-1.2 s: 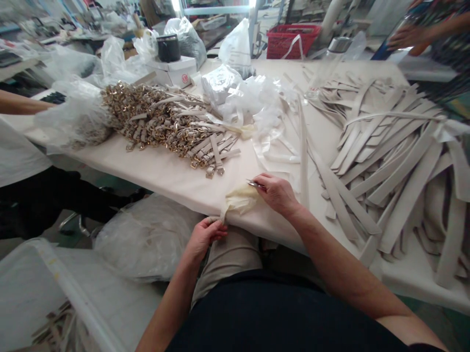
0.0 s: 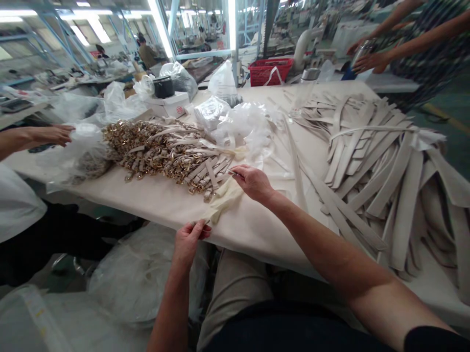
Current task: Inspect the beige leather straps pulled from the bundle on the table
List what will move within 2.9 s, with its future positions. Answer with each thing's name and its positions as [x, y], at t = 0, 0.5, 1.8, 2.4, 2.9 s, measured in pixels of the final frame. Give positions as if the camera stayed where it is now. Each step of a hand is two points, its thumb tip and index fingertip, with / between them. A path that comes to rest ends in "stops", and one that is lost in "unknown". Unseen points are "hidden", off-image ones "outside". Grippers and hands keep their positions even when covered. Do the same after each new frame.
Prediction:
cream latex glove: [225, 198] [228, 197] [226, 213] stops
purple thread snips: [236, 174] [233, 209] [236, 240] stops
left hand: [205, 220]/[207, 227] [210, 227]/[213, 232] [213, 255]/[217, 256] stops
right hand: [232, 175]/[228, 176] [228, 209]/[238, 221] [226, 230]/[233, 254] [222, 231]/[232, 250] [226, 230]/[232, 253]

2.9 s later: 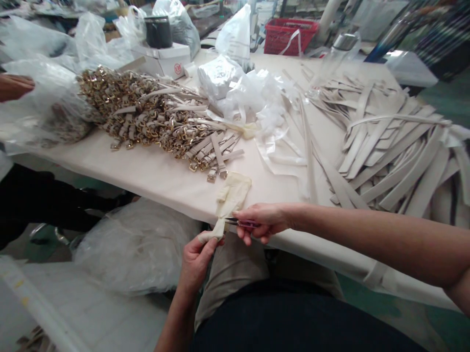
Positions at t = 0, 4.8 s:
cream latex glove: [233, 196] [232, 62]
left hand: [216, 239]/[221, 239] [241, 228]/[245, 224]

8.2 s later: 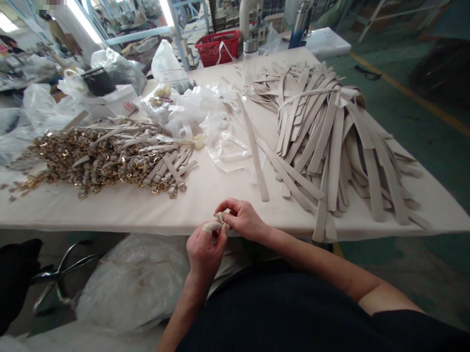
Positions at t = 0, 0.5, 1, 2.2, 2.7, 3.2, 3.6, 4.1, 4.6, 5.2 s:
cream latex glove fingertip: [221, 218] [221, 217] [224, 221] [222, 217] [222, 216] [228, 226] [228, 224] [226, 220] [229, 219] [229, 216]
left hand: [222, 226]/[223, 228] [220, 224]/[220, 228] [215, 222]/[210, 218] [222, 224]/[218, 217] [220, 223]/[220, 222] [229, 236]/[229, 240] [223, 235]/[223, 233] [221, 229]/[220, 229] [227, 228]/[220, 219] [225, 225]/[220, 215]
right hand: [219, 216]/[216, 216] [219, 214]/[219, 208] [221, 217]/[223, 213] [219, 219]/[225, 219] [221, 216]/[228, 217] [225, 221]/[217, 224] [226, 220]/[221, 222] [225, 216]/[225, 214] stops

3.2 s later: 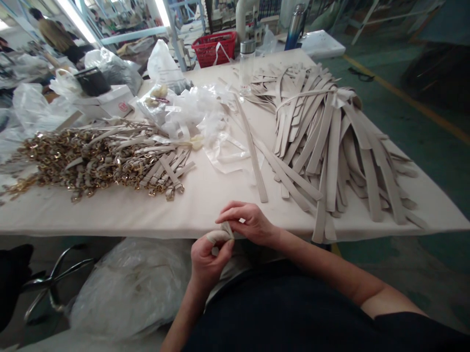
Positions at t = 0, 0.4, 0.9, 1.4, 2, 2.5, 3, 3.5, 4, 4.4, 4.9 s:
cream latex glove fingertip: [227, 229] [227, 226] [225, 223] [228, 222] [228, 218] [225, 221] [225, 224] [225, 229] [225, 231] [226, 231] [222, 228]
left hand: [228, 239]/[228, 243] [222, 238]/[222, 236] [220, 233]/[219, 232] [226, 231]/[219, 222] [224, 228]/[219, 218] [223, 224]/[219, 217] [223, 225]/[221, 216] [227, 231]/[221, 225] [227, 232]/[221, 230] [228, 233]/[222, 232] [223, 226]/[218, 227]
right hand: [224, 224]/[215, 227] [225, 223]/[220, 225] [224, 219]/[224, 217] [224, 220]/[225, 217] [226, 216]/[226, 214] [222, 219]/[224, 219] [222, 222]/[223, 210] [224, 222]/[226, 213] [225, 227]/[227, 231] [229, 232]/[233, 231] [225, 231]/[230, 234]

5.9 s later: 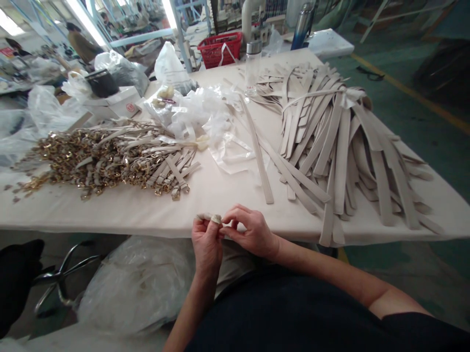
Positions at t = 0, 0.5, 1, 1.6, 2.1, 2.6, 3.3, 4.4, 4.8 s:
cream latex glove fingertip: [216, 219] [218, 219] [211, 216] [202, 212] [210, 209] [210, 208] hidden [199, 208] [208, 206]
left hand: [218, 216]/[212, 220] [220, 215]/[216, 219] [220, 216]/[221, 203] [205, 205]/[218, 192] [213, 203]/[223, 191] [213, 204]/[217, 200] [210, 213]/[206, 195] [202, 200]/[212, 188] [211, 199]/[215, 189]
right hand: [222, 229]/[224, 227] [226, 224]/[228, 228] [226, 229]/[226, 234] [212, 215]/[208, 213] [218, 211]/[218, 216] [220, 225]/[218, 228] [216, 212]/[220, 214] [207, 213]/[203, 214] [218, 214]/[219, 221]

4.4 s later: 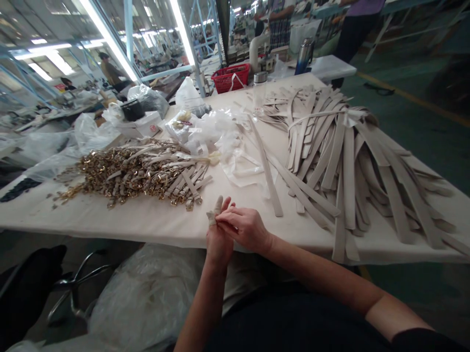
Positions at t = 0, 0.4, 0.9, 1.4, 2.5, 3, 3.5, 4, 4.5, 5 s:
cream latex glove fingertip: [211, 218] [219, 217] [218, 217] [221, 220] [205, 202] [214, 216] [222, 228] [238, 236] stops
left hand: [214, 211]/[223, 199] [223, 209]/[225, 200] [219, 207]/[212, 195] [222, 214]/[207, 195] [204, 192]/[221, 189] [226, 204]/[244, 197] unknown
right hand: [219, 223]/[215, 223] [229, 224]/[229, 231] [228, 227]/[227, 228] [230, 227]/[231, 230] [268, 213]/[264, 213] [225, 216]/[217, 217] [232, 230]/[224, 229] [246, 230]/[245, 236] [248, 236]/[248, 242] [256, 230]/[254, 237]

